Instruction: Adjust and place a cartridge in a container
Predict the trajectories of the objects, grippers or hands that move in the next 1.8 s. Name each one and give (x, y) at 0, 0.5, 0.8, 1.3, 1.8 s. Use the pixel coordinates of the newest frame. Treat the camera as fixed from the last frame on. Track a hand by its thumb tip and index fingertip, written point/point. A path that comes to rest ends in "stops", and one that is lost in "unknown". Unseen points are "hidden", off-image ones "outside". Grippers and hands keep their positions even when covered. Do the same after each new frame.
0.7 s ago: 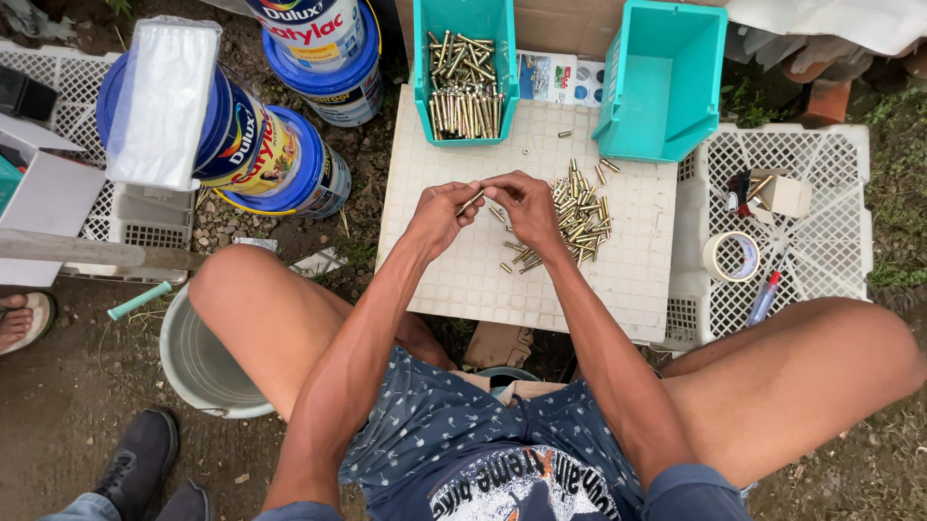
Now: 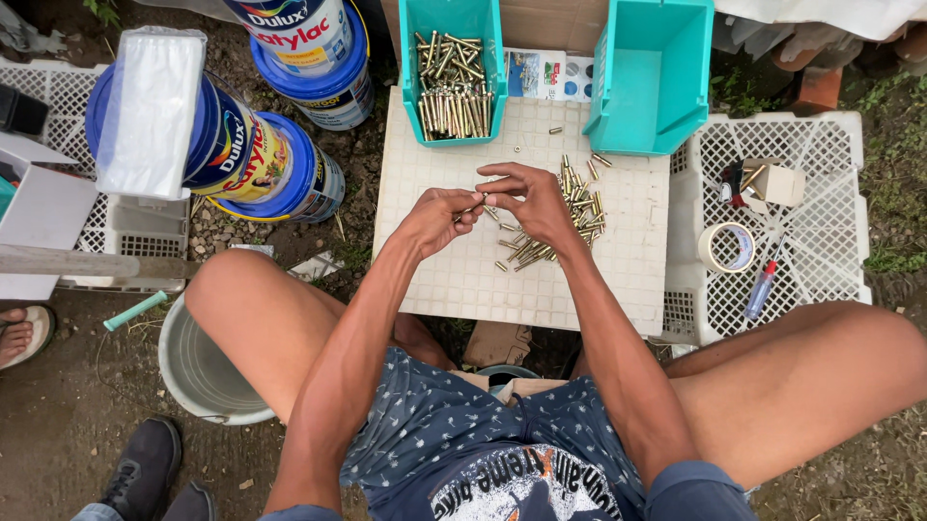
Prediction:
brass-colored metal cartridge: (468, 210) (469, 212) (469, 214) (472, 214) (492, 192)
right hand: (486, 204)/(479, 171) (486, 212)/(474, 183) (485, 216)/(472, 189) (483, 212)/(474, 201) (509, 183)/(503, 181)

